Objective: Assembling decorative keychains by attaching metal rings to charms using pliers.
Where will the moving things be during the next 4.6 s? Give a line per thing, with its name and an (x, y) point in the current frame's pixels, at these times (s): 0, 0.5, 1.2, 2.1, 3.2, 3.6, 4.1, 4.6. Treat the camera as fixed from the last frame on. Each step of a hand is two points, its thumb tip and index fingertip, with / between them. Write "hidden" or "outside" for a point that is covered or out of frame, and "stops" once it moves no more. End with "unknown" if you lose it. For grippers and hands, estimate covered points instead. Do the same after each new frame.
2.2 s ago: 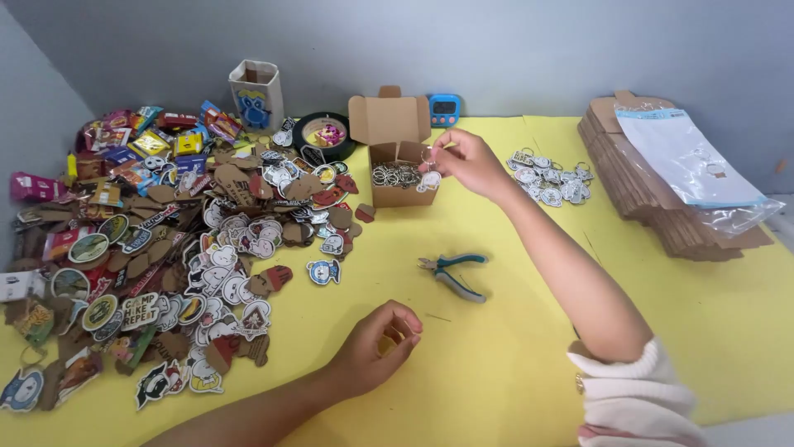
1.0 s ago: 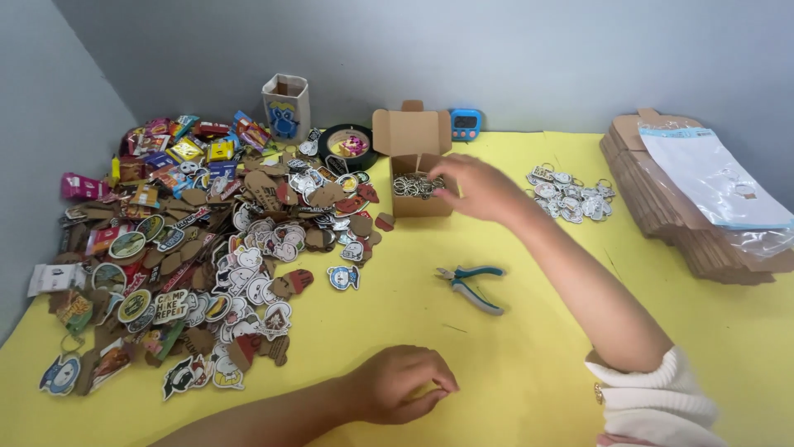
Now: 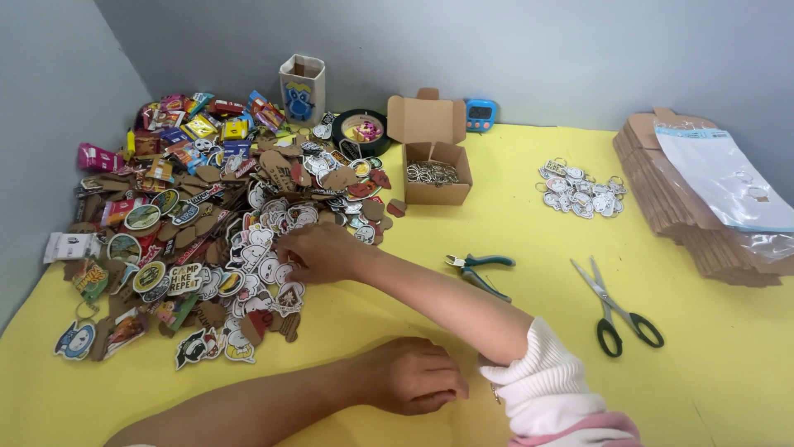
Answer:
round white and pink cartoon charm: hidden (380, 262) (444, 305) (428, 288) (431, 291) (439, 297) (445, 303) (447, 309)
thin metal needle: (465, 313) (465, 313) hidden hidden hidden (470, 290) (466, 298) hidden
left hand: (455, 393)/(460, 394) (408, 301)/(393, 289) (443, 312)/(438, 311) (429, 293)/(428, 279) (432, 296)/(431, 284) (439, 301)/(444, 296) (441, 302)/(443, 301) (443, 312)/(439, 317)
right hand: (289, 279)/(285, 263) (383, 257)/(383, 257) (455, 296)/(453, 297) (469, 315)/(472, 308) (601, 412)/(591, 422) (479, 295)/(465, 281) (474, 306)/(481, 303) (466, 316)/(485, 321)

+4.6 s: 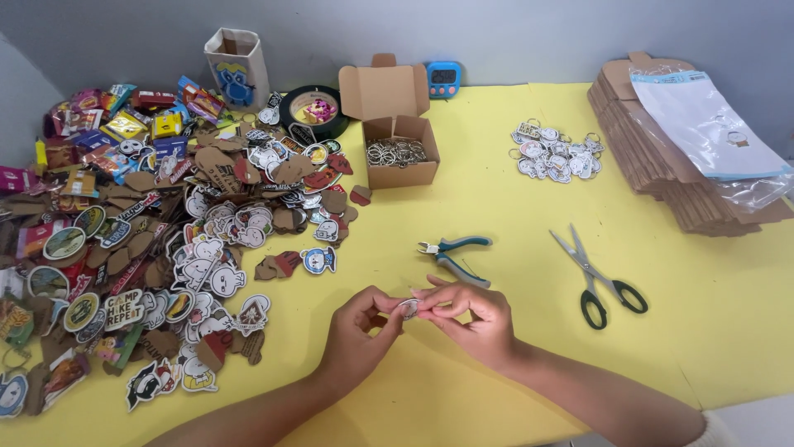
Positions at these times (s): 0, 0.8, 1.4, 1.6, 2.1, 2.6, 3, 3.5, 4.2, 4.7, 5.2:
right hand: (426, 315)/(447, 319) (424, 317)/(449, 327) (425, 315)/(451, 330) (424, 317)/(451, 332) (418, 318)/(447, 334) (409, 324)/(421, 320) (410, 314)/(417, 317) (407, 309)/(421, 314) (409, 308)/(418, 304) (408, 311)/(418, 309) (415, 318)/(426, 321)

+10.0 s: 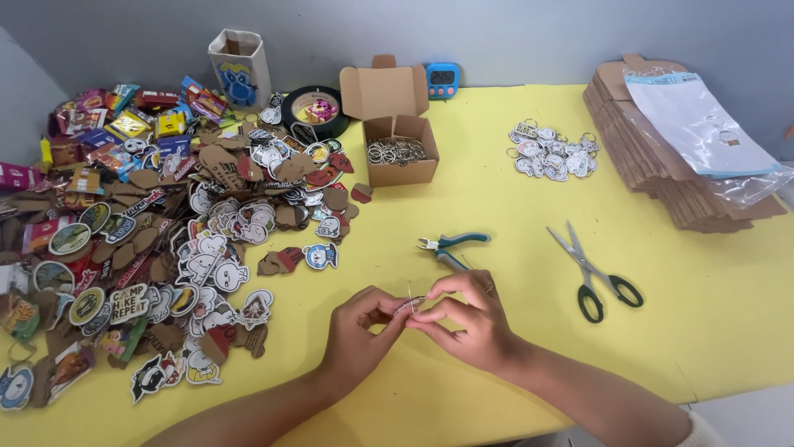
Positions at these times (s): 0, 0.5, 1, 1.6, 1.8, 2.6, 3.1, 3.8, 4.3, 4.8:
left hand: (409, 314)/(408, 313) (408, 314)/(407, 312) (409, 317)/(409, 317) (412, 321)/(411, 319) (408, 315)/(408, 309) (411, 317)/(411, 313) (412, 315)/(413, 309) (406, 305)/(408, 306) (400, 299)/(397, 287) (402, 301)/(412, 275)
right hand: (408, 317)/(424, 317) (416, 308)/(428, 305) (412, 311)/(425, 307) (406, 311)/(420, 306) (416, 301)/(425, 298) (411, 306)/(423, 302) (420, 298)/(426, 299) (434, 296)/(444, 306) (430, 311)/(434, 309) (424, 319)/(429, 316)

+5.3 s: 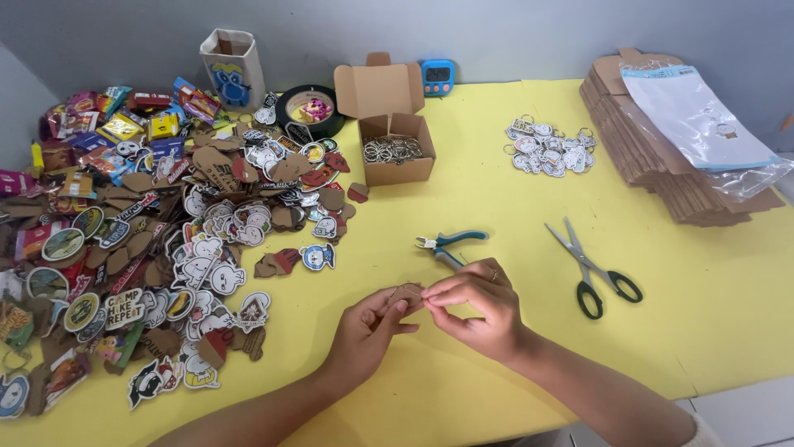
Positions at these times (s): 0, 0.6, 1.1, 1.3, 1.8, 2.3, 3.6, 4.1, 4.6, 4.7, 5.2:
left hand: (402, 302)/(422, 300) (406, 310)/(425, 298) (405, 315)/(422, 300) stops
right hand: (428, 293)/(436, 305) (423, 294)/(430, 302) (408, 305)/(416, 303) (417, 298)/(424, 298) (417, 305)/(424, 303) (410, 314)/(416, 316) (420, 312)/(426, 309) (417, 310)/(424, 304) (415, 308)/(425, 304) (410, 314)/(418, 307) (413, 310)/(418, 306)

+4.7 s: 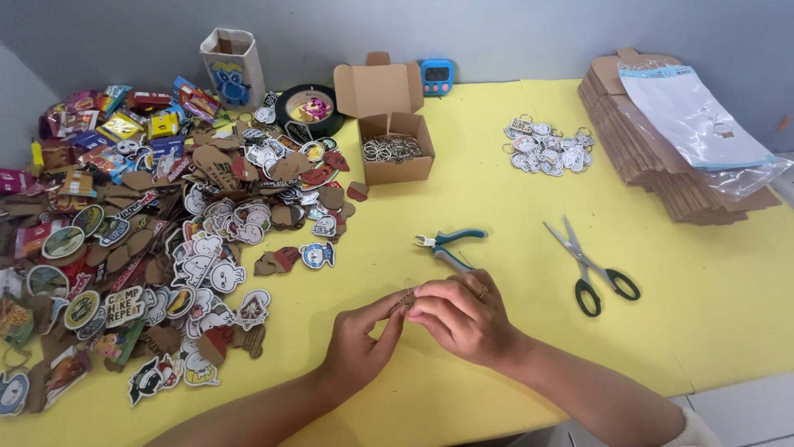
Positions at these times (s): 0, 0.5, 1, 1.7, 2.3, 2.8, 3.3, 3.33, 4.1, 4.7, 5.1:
round white and pink cartoon charm: (404, 302) (404, 302) (406, 305) (383, 284) (408, 318) (413, 306) (390, 300) stops
thin metal needle: (407, 296) (407, 291) (411, 302) (424, 298) hidden hidden (417, 313) stops
metal key ring with chain: hidden hidden hidden hidden hidden hidden hidden hidden hidden (376, 155) (403, 140)
left hand: (399, 312)/(415, 290) (399, 314)/(414, 291) (402, 315)/(416, 293) (377, 285)/(385, 277) (396, 310)/(408, 302) (402, 302)/(402, 314) (382, 296)/(365, 309) (382, 296)/(363, 309) (378, 295)/(356, 310) (377, 295)/(355, 311) (380, 292)/(363, 304)
right hand: (410, 312)/(417, 305) (412, 308)/(418, 304) (411, 305)/(423, 303) (435, 291)/(433, 290) (413, 306)/(418, 307) (420, 293)/(421, 301) (423, 255)/(423, 252) (425, 240)/(425, 237) (382, 159)/(371, 167) (377, 160)/(374, 168) (405, 128)/(407, 134)

